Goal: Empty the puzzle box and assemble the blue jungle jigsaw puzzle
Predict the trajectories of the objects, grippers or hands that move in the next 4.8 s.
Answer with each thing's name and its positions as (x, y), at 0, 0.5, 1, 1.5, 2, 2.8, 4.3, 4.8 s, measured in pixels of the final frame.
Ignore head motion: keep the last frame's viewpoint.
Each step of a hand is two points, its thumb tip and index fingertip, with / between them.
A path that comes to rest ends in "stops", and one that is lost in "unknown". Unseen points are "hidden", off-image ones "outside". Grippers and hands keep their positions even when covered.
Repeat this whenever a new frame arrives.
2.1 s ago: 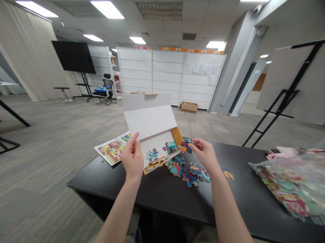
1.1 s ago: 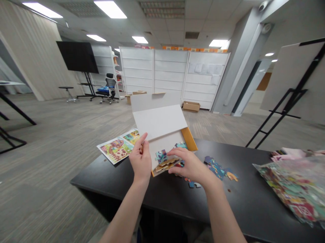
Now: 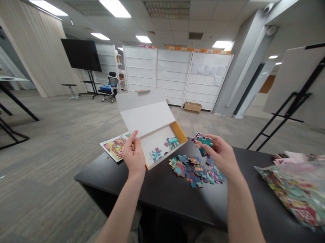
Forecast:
yellow puzzle box with white lid: (154, 133) (156, 133) (167, 135) (176, 139) (178, 139) (178, 137) hidden hidden
stack of colorful puzzle pieces: (203, 143) (210, 162) hidden hidden hidden hidden hidden hidden
handful of teal puzzle pieces: (172, 142) (173, 143) (181, 147) (184, 155) (187, 159) (169, 160) (197, 141) (205, 150)
left hand: (138, 138)/(137, 132) (140, 138)/(138, 132) (150, 140)/(150, 133) (158, 142)/(159, 135) stops
right hand: (201, 145)/(203, 138) (208, 163)/(209, 160) (204, 149)/(201, 147) (189, 158)/(179, 152) (190, 159)/(184, 157) (171, 160)/(166, 154) (198, 144)/(199, 140) (206, 150)/(206, 148)

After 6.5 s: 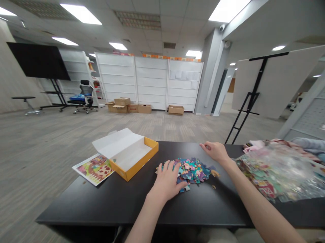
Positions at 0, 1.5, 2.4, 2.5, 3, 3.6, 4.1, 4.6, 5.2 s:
left hand: (186, 183)/(181, 165) (188, 176)/(184, 165) (187, 175)/(190, 164) (186, 176)/(190, 164) (188, 176)/(185, 165) (192, 180)/(193, 165) (189, 176)/(189, 168) (188, 177)/(187, 165) (186, 175)/(189, 164)
right hand: (200, 145)/(205, 150) (202, 170)/(197, 165) (193, 162)/(192, 158) (193, 163)/(192, 159) (194, 163)/(194, 162) (195, 163)/(194, 162) (195, 163)/(193, 162) (199, 180)/(194, 170) (205, 170)/(201, 164)

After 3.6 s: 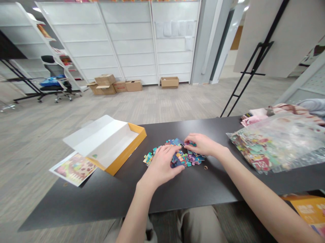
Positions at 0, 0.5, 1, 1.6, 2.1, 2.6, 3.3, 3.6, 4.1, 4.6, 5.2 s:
left hand: (182, 167)/(182, 151) (178, 163)/(178, 154) (178, 162)/(177, 150) (176, 161)/(179, 149) (176, 159)/(181, 151) (180, 159)/(179, 145) (184, 165)/(185, 150) (189, 172)/(189, 157) (158, 157)/(156, 150) (156, 158)/(154, 154) (152, 156)/(151, 153)
right hand: (185, 146)/(185, 145) (185, 147)/(184, 145) (190, 163)/(185, 153) (196, 153)/(192, 145) (198, 148)/(195, 143) (186, 147)/(185, 145) (197, 135)/(198, 132) (189, 147)/(189, 144) (185, 146)/(182, 140) (185, 144)/(184, 142) (188, 144)/(192, 145)

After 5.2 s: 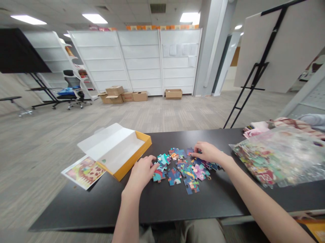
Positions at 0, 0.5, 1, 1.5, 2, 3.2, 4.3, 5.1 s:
blue puzzle piece: hidden (187, 154) (204, 139) stops
left hand: (157, 164)/(156, 161) (157, 163)/(157, 161) (157, 160)/(157, 157) (162, 160)/(162, 157) (202, 180)/(199, 167) (193, 175)/(192, 161) (205, 186)/(200, 172) (201, 186)/(199, 173)
right hand: (192, 154)/(196, 154) (186, 157)/(182, 153) (207, 141)/(203, 138) (210, 140)/(203, 136) (213, 148)/(218, 148) (213, 173)/(206, 163) (198, 144)/(199, 144) (200, 140)/(197, 140)

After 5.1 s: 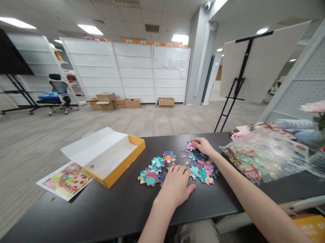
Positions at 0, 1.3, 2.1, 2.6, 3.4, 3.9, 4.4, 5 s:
pink and purple puzzle piece: (191, 146) (185, 155) (185, 155) (185, 155) (185, 155) (185, 155) (184, 151) (178, 154)
pink and teal puzzle piece: hidden hidden hidden hidden hidden (188, 166) (179, 162) (177, 161)
left hand: (196, 186)/(193, 174) (198, 182)/(192, 173) (190, 175)/(186, 171) (187, 175)/(185, 172) (207, 186)/(205, 170) (187, 171)/(189, 163) (178, 164)/(176, 156) (178, 163)/(178, 159)
right hand: (193, 143)/(190, 143) (202, 157)/(204, 156) (212, 175)/(206, 164) (209, 170)/(204, 164) (203, 164)/(201, 161) (191, 153)/(192, 152) (185, 153)/(188, 150) (180, 153)/(182, 151)

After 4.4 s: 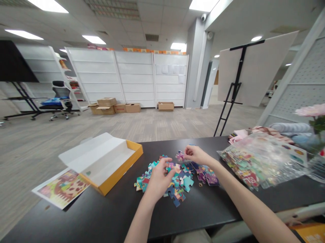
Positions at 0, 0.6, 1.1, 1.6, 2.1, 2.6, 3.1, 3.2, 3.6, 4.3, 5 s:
pink and purple puzzle piece: (181, 156) (174, 159) (171, 161) (178, 154) (188, 147) (186, 153) (182, 151) stops
pink and teal puzzle piece: (175, 167) (173, 167) (171, 169) (175, 162) (185, 154) (184, 158) stops
dark navy puzzle piece: hidden hidden hidden hidden hidden hidden hidden hidden (190, 155) (193, 146) hidden
left hand: (175, 170)/(173, 161) (175, 169)/(175, 164) (173, 168)/(173, 167) (174, 165)/(173, 159) (200, 189)/(195, 173) (201, 193)/(197, 183) (200, 194)/(197, 184) (200, 195)/(197, 184) (199, 194)/(196, 185) (197, 193)/(196, 184) (196, 191)/(195, 183)
right hand: (182, 158)/(186, 155) (176, 159)/(179, 157) (175, 160)/(177, 157) (179, 162)/(179, 157) (188, 151)/(188, 147) (188, 154)/(186, 147) (184, 158)/(183, 154) (184, 158)/(182, 154) (185, 162)/(182, 153) (193, 146)/(191, 147) (205, 161)/(202, 156)

